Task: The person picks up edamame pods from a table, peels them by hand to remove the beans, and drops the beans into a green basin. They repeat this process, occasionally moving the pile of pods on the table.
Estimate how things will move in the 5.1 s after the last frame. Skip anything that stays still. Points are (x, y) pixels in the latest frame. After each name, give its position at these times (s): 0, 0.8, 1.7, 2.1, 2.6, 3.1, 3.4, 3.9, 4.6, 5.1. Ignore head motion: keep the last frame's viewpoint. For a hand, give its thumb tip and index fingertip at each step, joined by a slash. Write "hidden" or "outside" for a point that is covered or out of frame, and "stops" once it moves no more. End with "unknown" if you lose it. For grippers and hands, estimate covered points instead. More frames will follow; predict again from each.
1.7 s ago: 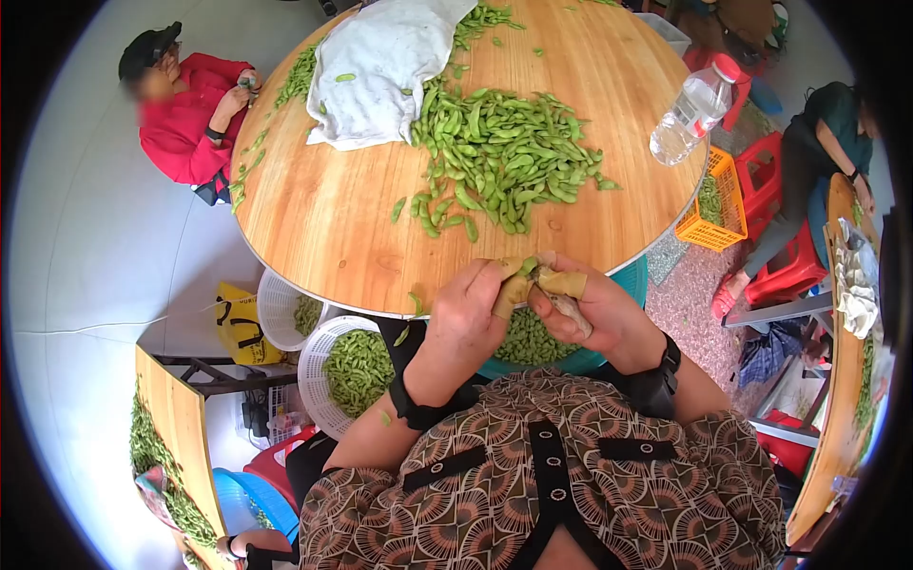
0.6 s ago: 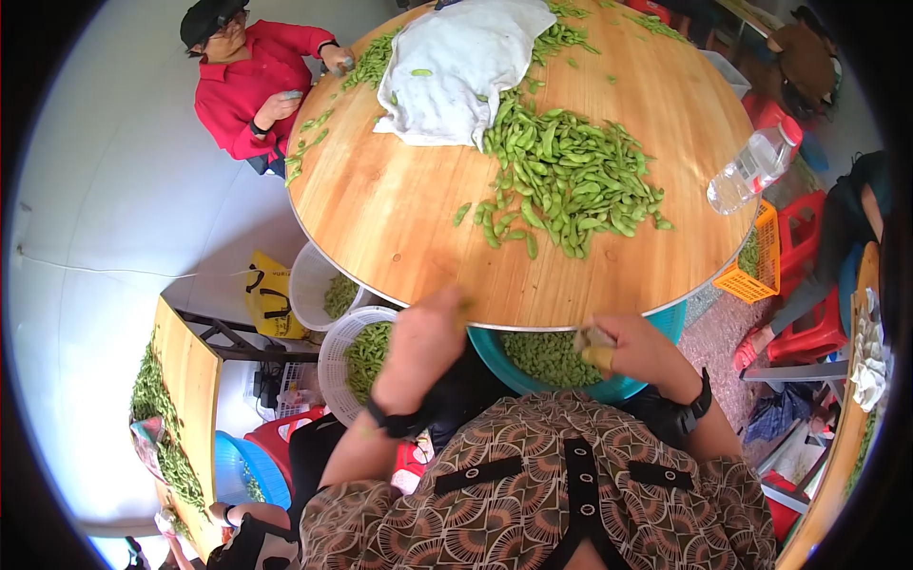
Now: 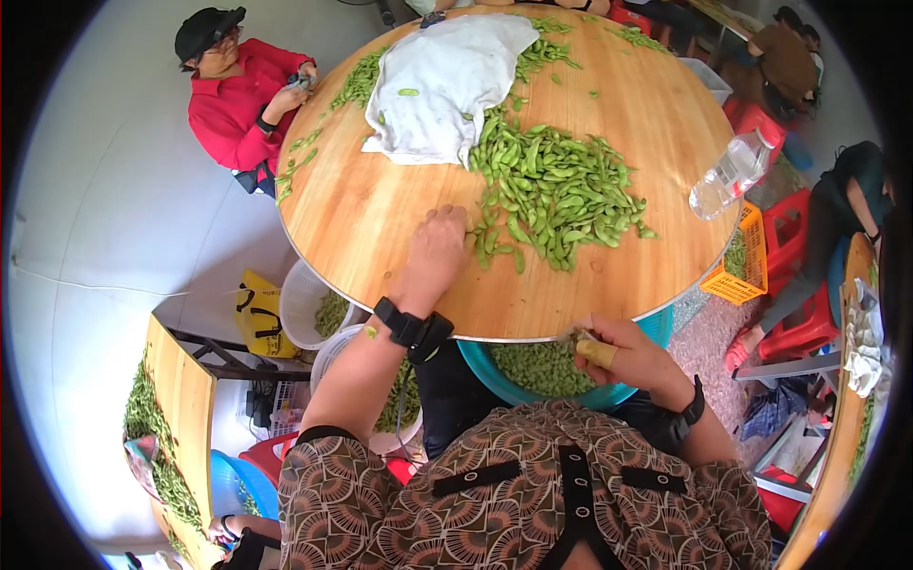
small metal peeling tool: (585, 338) (559, 283) (581, 308) (578, 311) (587, 324) (590, 319) (596, 311) (585, 341) (582, 303) (590, 303)
green edamame pod: (482, 245) (528, 268) (551, 274) (549, 296) (563, 314) (566, 321) (572, 320) hidden hidden hidden
left hand: (462, 238)/(460, 226) (524, 277)/(524, 263) (535, 291)/(533, 277) (533, 286)/(539, 290) (553, 319)/(555, 314) (561, 328)/(564, 323) (563, 325)/(566, 321) (414, 330)/(419, 320) (545, 308)/(552, 283) (553, 301)/(567, 278)
right hand: (580, 348)/(565, 343) (555, 293)/(540, 276) (572, 284)/(556, 284) (568, 306)/(557, 300) (579, 326)/(568, 321) (570, 335)/(579, 312) (581, 325)/(582, 318) (578, 353)/(578, 357) (581, 306)/(561, 299) (584, 308)/(569, 293)

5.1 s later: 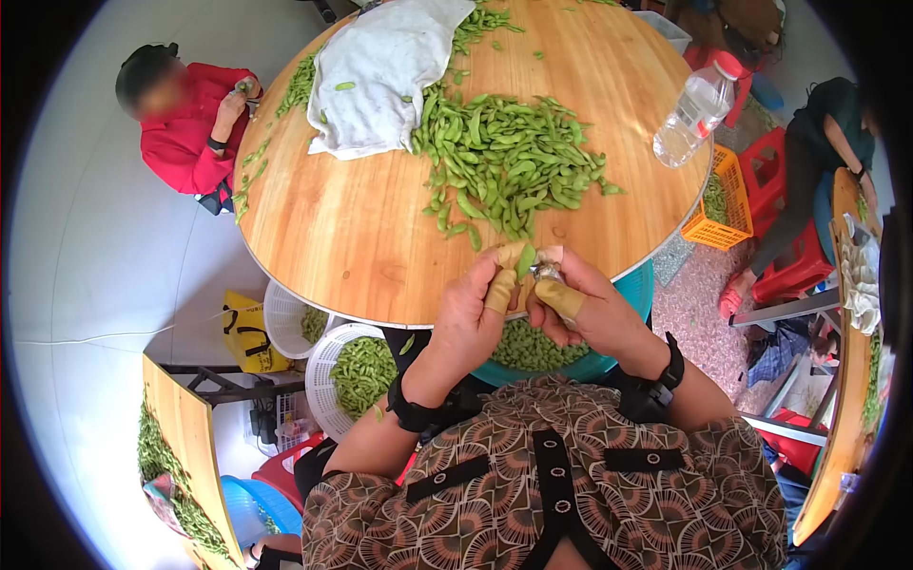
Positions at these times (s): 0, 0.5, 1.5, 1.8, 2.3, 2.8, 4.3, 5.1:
small metal peeling tool: (549, 275) (555, 279) (555, 294) (567, 330) (555, 303) (563, 293) (558, 293) (562, 282)
green edamame pod: (525, 261) (528, 264) (525, 294) (526, 307) (531, 296) (535, 296) (535, 298) hidden
left hand: (509, 278)/(520, 251) (514, 286)/(522, 252) (506, 305)/(527, 280) (511, 309)/(528, 292) (525, 309)/(523, 299) (520, 289)/(524, 292) (530, 319)/(526, 279) (529, 311)/(509, 274)
right hand: (542, 281)/(525, 267) (549, 289)/(526, 274) (548, 305)/(527, 297) (553, 306)/(524, 302) (547, 313)/(533, 304) (555, 307)/(546, 306) (549, 300)/(545, 282) (541, 292)/(541, 293)

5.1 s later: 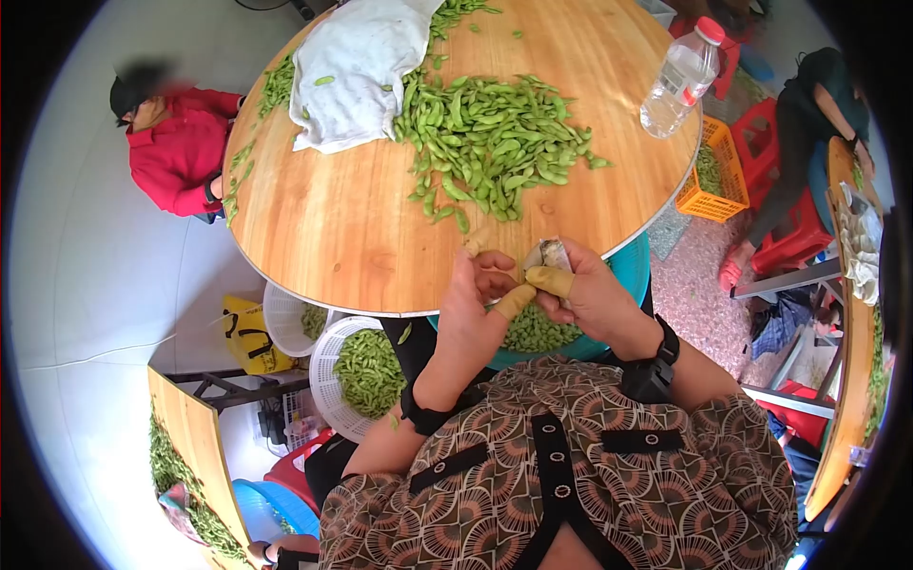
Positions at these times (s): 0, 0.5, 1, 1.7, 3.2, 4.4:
small metal peeling tool: (552, 259) (586, 255) (604, 287) (584, 291) (544, 300) (543, 253)
green edamame pod: hidden hidden hidden (547, 314) (518, 309) hidden
green edamame pod: (461, 219) (461, 219) (461, 219) (461, 219) (461, 219) (516, 245)
left hand: (520, 291)/(497, 254) (504, 281)/(510, 265) (525, 311)/(526, 297) (539, 330)/(551, 307) (519, 332)/(514, 322) (507, 261)/(517, 231)
right hand: (531, 270)/(531, 271) (566, 253)/(557, 248) (593, 301)/(581, 294) (568, 309)/(558, 311) (532, 317)/(531, 307) (539, 264)/(520, 258)

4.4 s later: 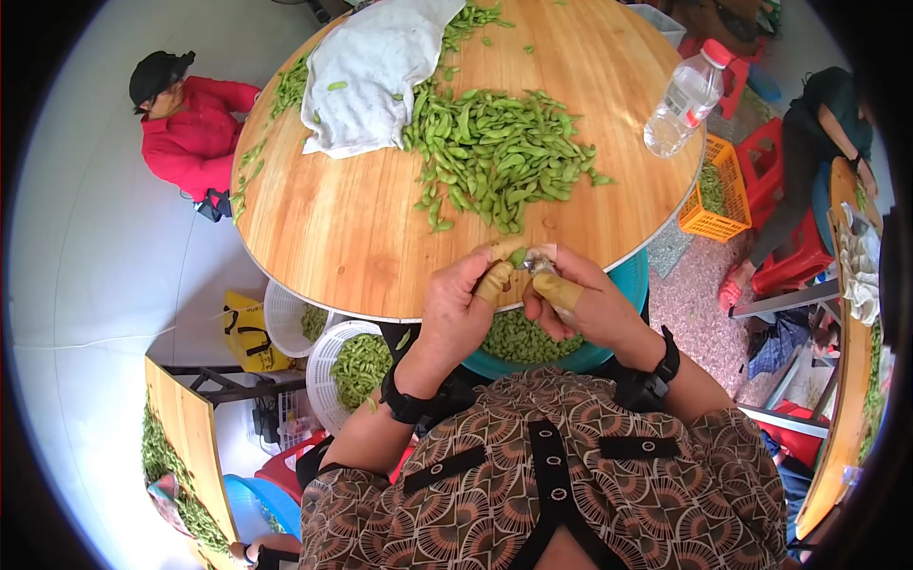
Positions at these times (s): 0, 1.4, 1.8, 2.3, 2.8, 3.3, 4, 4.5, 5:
small metal peeling tool: (542, 266) (554, 283) (573, 263) (590, 278) (563, 336) (542, 303) (519, 270) (537, 284) (536, 302)
green edamame pod: (516, 258) (530, 288) (520, 285) hidden hidden hidden hidden hidden hidden
green edamame pod: hidden hidden hidden hidden hidden hidden (491, 265) (515, 298) hidden
left hand: (506, 273)/(517, 244) (521, 304)/(524, 285) (513, 300)/(512, 282) (452, 302)/(444, 285) (452, 296)/(415, 257) (442, 229)/(445, 219) (476, 270)/(478, 260) (503, 302)/(504, 295) (452, 309)/(453, 298)
right hand: (537, 276)/(519, 270) (541, 297)/(541, 275) (552, 276)/(556, 262) (577, 298)/(570, 296) (563, 358)/(556, 357) (540, 316)/(525, 312) (517, 286)/(504, 265) (530, 301)/(519, 299) (530, 312)/(526, 310)

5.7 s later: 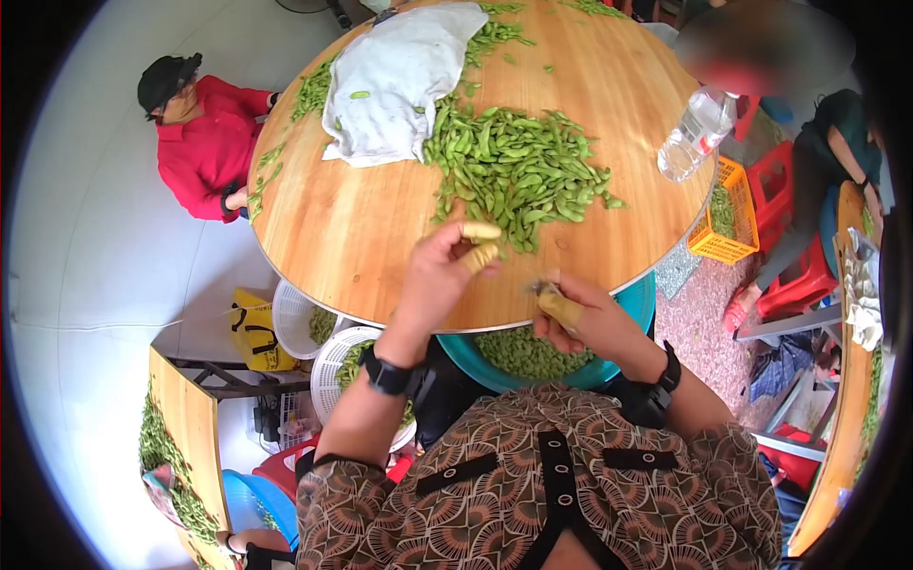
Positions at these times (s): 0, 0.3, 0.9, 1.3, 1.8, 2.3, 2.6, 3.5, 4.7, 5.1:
small metal peeling tool: (545, 291) (541, 280) (563, 319) (546, 297) (558, 294) (559, 338) (556, 323) (542, 270) (564, 331) (559, 303)
green edamame pod: hidden (523, 270) (529, 290) (521, 290) (533, 300) hidden hidden hidden hidden hidden
left hand: (495, 253)/(496, 234) (511, 285)/(513, 262) (516, 305)/(532, 282) (511, 302)/(515, 295) (527, 317)/(531, 302) (403, 278)/(396, 269) (446, 213)/(437, 207) (480, 255)/(490, 230) (511, 304)/(516, 294) (512, 293)/(523, 292)
right hand: (541, 302)/(528, 300) (538, 286)/(521, 281) (545, 295)/(528, 295) (538, 299)/(527, 296) (551, 310)/(548, 286) (553, 350)/(547, 339) (547, 336)/(542, 333) (535, 279)/(518, 266) (540, 300)/(528, 302) (543, 317)/(534, 307)

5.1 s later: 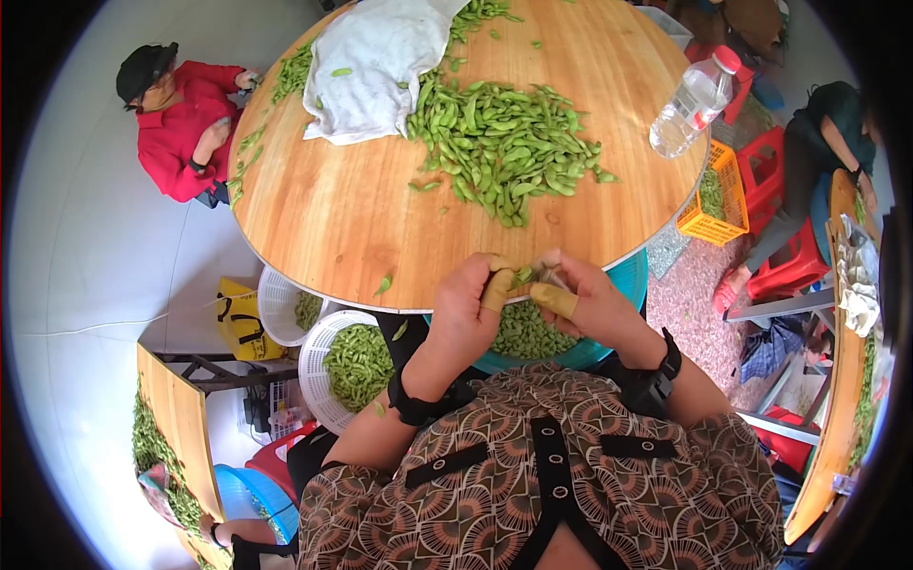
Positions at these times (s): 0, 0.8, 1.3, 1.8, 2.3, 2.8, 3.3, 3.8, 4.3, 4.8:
small metal peeling tool: (552, 279) (548, 278) (543, 310) (544, 258) (540, 284) (549, 289) (576, 262) (551, 283) (557, 295) (548, 278)
green edamame pod: hidden hidden (415, 286) (487, 248) (516, 285) (524, 292) hidden hidden hidden hidden
green edamame pod: (425, 184) (425, 184) (425, 184) hidden hidden hidden (527, 259) (512, 267) (514, 298) (516, 288)
left hand: (503, 269)/(514, 268) (516, 308)/(519, 293) (360, 257)/(367, 231) (473, 252)/(481, 240) (506, 295)/(508, 285) (505, 301)/(514, 284) (514, 270)/(517, 263) (514, 274)/(513, 266) (514, 306)/(516, 297) (515, 299)/(516, 283)
right hand: (536, 293)/(525, 283) (531, 300)/(530, 296) (540, 327)/(540, 328) (545, 263)/(528, 252) (542, 292)/(536, 270) (528, 302)/(533, 285) (566, 276)/(556, 263) (548, 293)/(531, 277) (548, 311)/(536, 310) (533, 290)/(527, 288)

